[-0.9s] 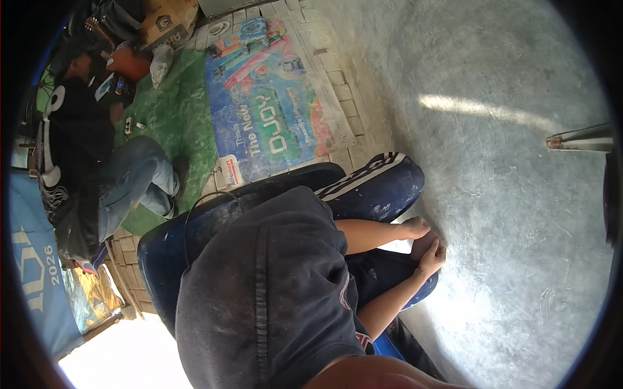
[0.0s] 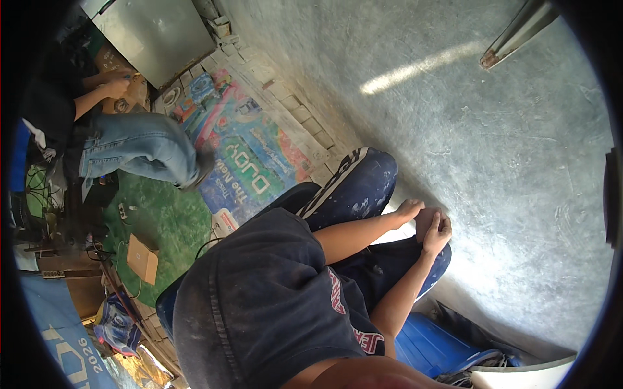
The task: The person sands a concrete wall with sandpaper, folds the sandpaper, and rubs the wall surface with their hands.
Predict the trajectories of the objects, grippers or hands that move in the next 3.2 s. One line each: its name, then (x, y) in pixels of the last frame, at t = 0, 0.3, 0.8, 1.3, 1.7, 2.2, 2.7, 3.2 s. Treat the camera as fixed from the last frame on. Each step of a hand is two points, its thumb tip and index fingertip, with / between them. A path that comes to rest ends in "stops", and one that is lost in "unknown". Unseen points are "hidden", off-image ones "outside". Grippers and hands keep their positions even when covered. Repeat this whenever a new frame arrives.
piece of brown sandpaper: (425, 224) (426, 223) (421, 219) (421, 209) (421, 208) (405, 213) (393, 203) (417, 206)
left hand: (422, 205)/(422, 209) (419, 206)/(421, 214) (414, 207)/(414, 212) (415, 197)/(413, 203) (411, 196)/(411, 200) (412, 191)/(412, 199) (394, 196)/(394, 193) outside
right hand: (438, 213)/(437, 213) (439, 215)/(438, 214) (432, 212)/(432, 211) (432, 208)/(433, 208) (433, 208)/(433, 208) (424, 202)/(420, 211) (404, 202)/(405, 207) (434, 205)/(430, 209)

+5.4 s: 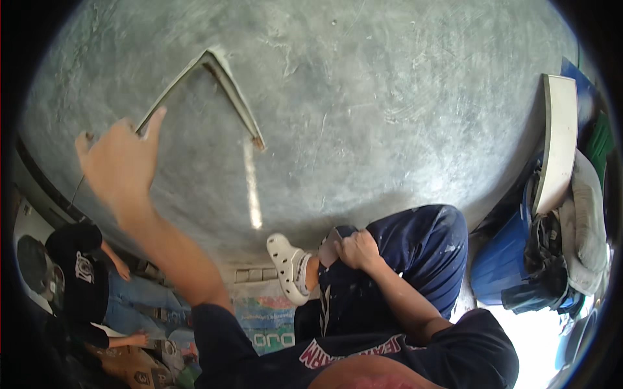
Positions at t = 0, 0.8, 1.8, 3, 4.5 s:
piece of brown sandpaper: (332, 247) (413, 96) (399, 139) (393, 145) (406, 148)
left hand: (154, 109)/(120, 142) (348, 170)/(332, 151) (342, 181)/(330, 165) (399, 186)/(386, 157) (409, 231)/(406, 213)
right hand: (335, 242)/(347, 246) (380, 118)/(391, 88) (374, 170)/(378, 141) (375, 180)/(387, 140) (371, 162)/(403, 142)

